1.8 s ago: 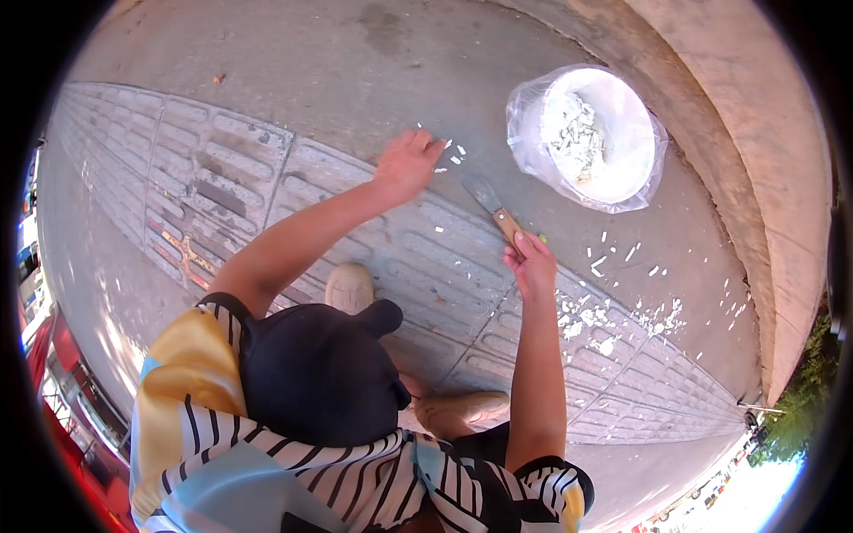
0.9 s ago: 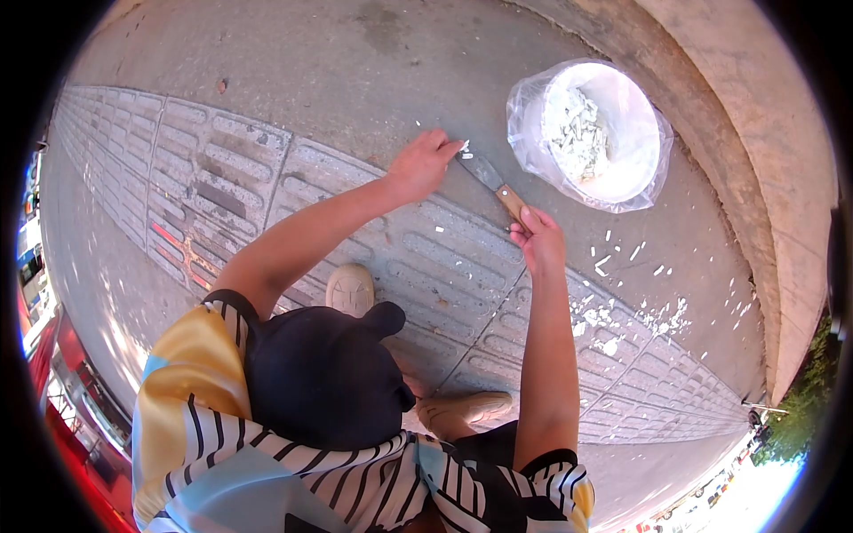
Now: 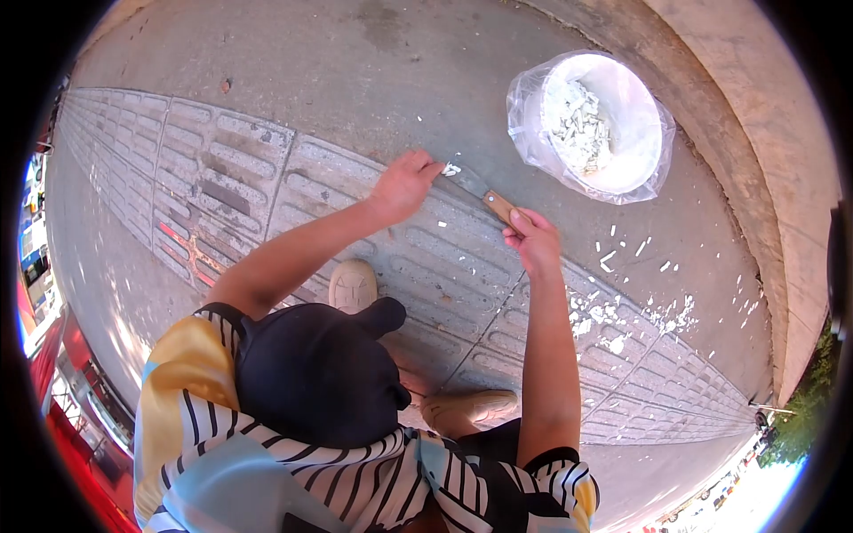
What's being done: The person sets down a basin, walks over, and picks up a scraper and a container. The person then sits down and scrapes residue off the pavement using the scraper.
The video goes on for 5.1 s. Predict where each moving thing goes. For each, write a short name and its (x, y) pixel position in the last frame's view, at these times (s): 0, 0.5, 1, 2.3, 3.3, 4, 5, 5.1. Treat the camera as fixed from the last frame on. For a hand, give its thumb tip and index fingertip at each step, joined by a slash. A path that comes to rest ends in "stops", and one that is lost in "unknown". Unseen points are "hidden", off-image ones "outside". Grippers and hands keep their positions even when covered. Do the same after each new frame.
wooden-handled metal scraper: (486, 196) (618, 199) (646, 205) (602, 339) (559, 358) (565, 357) (613, 359) (615, 366)
small bunch of white chips: (452, 169) (596, 141) hidden hidden hidden hidden hidden hidden
left hand: (426, 183)/(441, 167) (542, 155)/(577, 138) (551, 145)/(532, 129) (507, 215)/(503, 207) (623, 234)/(618, 228) (652, 299)/(665, 292) (630, 312)/(640, 304) (623, 316)/(632, 308)
right hand: (515, 212)/(511, 210) (635, 243)/(628, 226) (659, 258)/(665, 246) (597, 370)/(607, 356) (553, 381)/(560, 371) (565, 378)/(574, 369) (616, 369)/(619, 363) (623, 381)/(626, 372)

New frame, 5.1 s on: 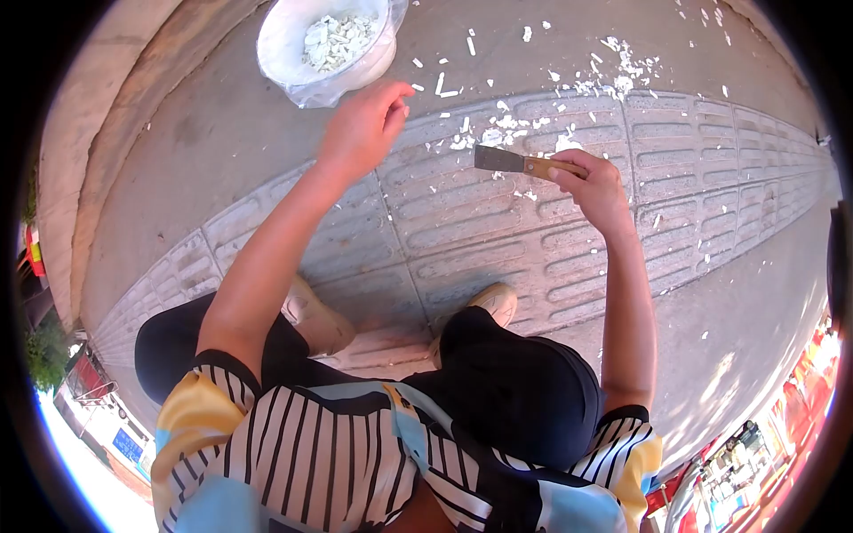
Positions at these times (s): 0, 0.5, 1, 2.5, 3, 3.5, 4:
wooden-handled metal scraper: (528, 165) (575, 196) (562, 177) (536, 202) (533, 203) (525, 200) (516, 186)
clump of white residue flakes: (492, 137) (492, 137) (492, 137) (525, 152) (517, 156) (488, 153) (476, 150)
clump of white residue flakes: (566, 144) (566, 147) (506, 136) stops
left hand: (404, 111)/(407, 95) (418, 138)/(424, 125) (421, 160)/(427, 134) (490, 172)/(503, 145) (479, 179)/(500, 152) (456, 171)/(471, 142) (455, 161)/(465, 134)
right hand: (560, 173)/(557, 161) (566, 224)/(571, 218) (555, 210)/(564, 201) (554, 224)/(548, 216) (550, 226)/(545, 215) (543, 223)/(538, 213) (536, 208)/(531, 198)

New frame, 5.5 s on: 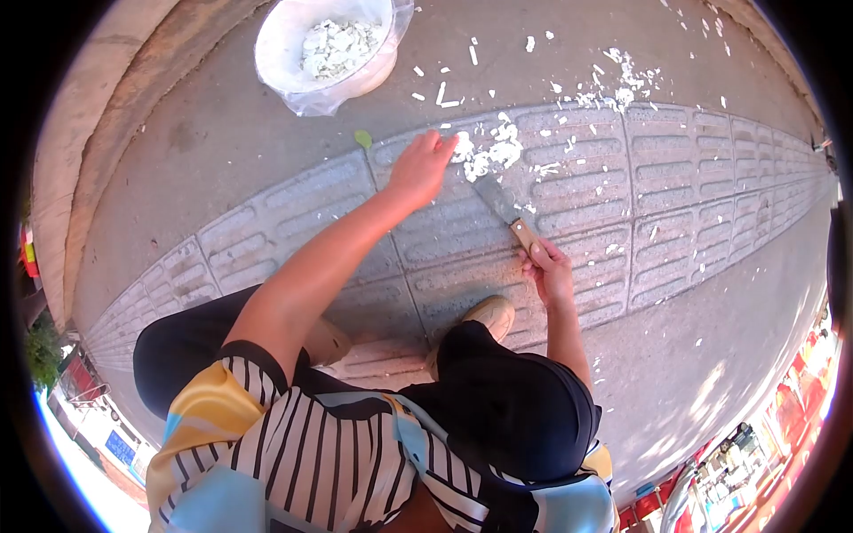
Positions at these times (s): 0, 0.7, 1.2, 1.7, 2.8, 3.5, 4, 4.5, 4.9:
wooden-handled metal scraper: (514, 223) (516, 200) (499, 190) (501, 156) (551, 216) (539, 192) (547, 184) (542, 170) (446, 48)
clump of white residue flakes: (471, 159) (466, 150) (464, 145) (457, 107) hidden hidden hidden hidden hidden
clump of white residue flakes: (505, 151) (505, 151) (505, 151) (505, 151) (505, 151) (512, 146) (517, 142) (515, 133) (382, 16)
left hand: (434, 165)/(459, 141) (438, 166)/(455, 144) (440, 171)/(459, 148) (441, 141)/(447, 104) (479, 175)/(496, 148) (486, 177)/(501, 150) (490, 141)/(514, 119) (480, 144)/(504, 121) (421, 150)/(424, 135)
right hand: (533, 246)/(528, 236) (539, 220)/(534, 217) (518, 212)/(515, 205) (525, 186)/(520, 173) (568, 238)/(562, 231) (560, 212)/(552, 205) (565, 206)/(557, 201) (561, 194)/(555, 186) (494, 75)/(487, 63)

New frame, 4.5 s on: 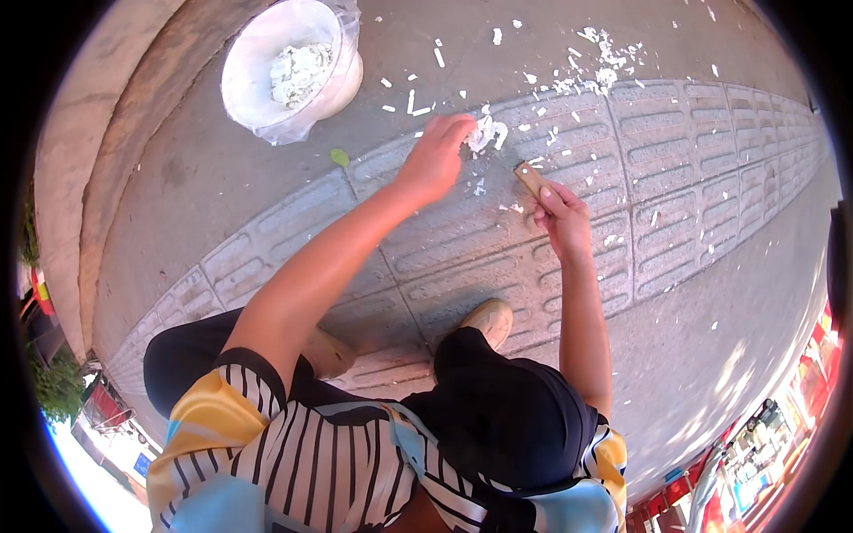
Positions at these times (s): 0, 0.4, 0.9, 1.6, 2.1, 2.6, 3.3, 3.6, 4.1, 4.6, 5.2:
wooden-handled metal scraper: (521, 168) (382, 63) (492, 138) (471, 196) (468, 199) (468, 201) (464, 199) (464, 198) (461, 198) (455, 192) (381, 108)
clump of white residue flakes: (486, 133) (307, 44) hidden hidden hidden hidden hidden hidden hidden hidden hidden
left hand: (449, 150)/(470, 123) (392, 164)/(392, 148) (382, 166)/(382, 154) (410, 184)/(419, 160) (415, 186)/(422, 160) (410, 187)/(414, 162) (412, 192)/(420, 162) (414, 194)/(419, 165) (407, 192)/(407, 159) (405, 189)/(409, 157) (387, 173)/(378, 176)
right hand: (543, 190)/(537, 183) (431, 83)/(428, 70) (514, 168)/(510, 163) (491, 218)/(487, 214) (483, 218)/(481, 215) (484, 219)/(481, 215) (481, 217)/(478, 213) (482, 217)/(479, 214) (478, 217)/(475, 214) (473, 209)/(469, 207) (424, 125)/(430, 117)

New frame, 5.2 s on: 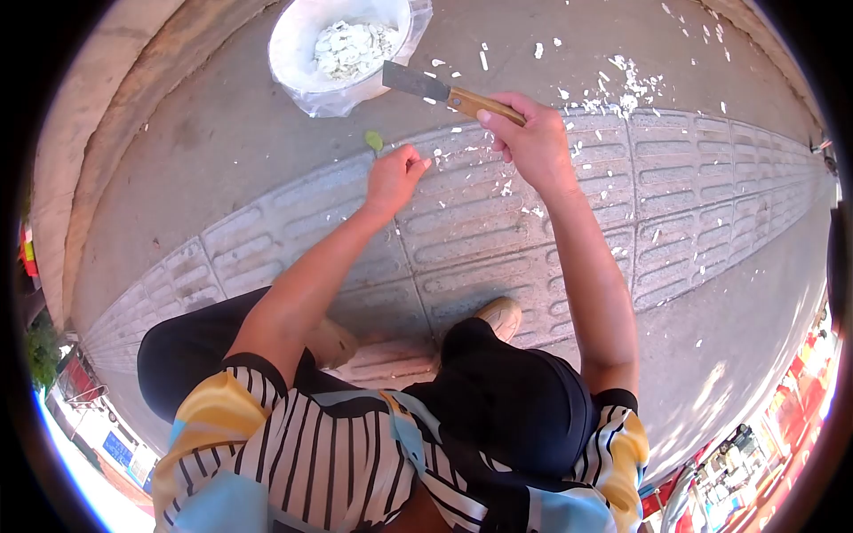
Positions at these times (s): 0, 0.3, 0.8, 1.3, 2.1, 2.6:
wooden-handled metal scraper: (450, 96) (550, 176) (484, 192) (458, 165) (533, 142) (519, 119)
left hand: (425, 162)/(414, 164) (428, 161)/(424, 151) (424, 137)/(422, 116) (400, 126)/(394, 122) (405, 131)/(395, 123) (398, 141)/(389, 144)
right hand: (492, 119)/(494, 113) (553, 203)/(559, 197) (509, 211)/(514, 197) (486, 161)/(492, 149) (558, 129)/(558, 121) (536, 113)/(543, 101)

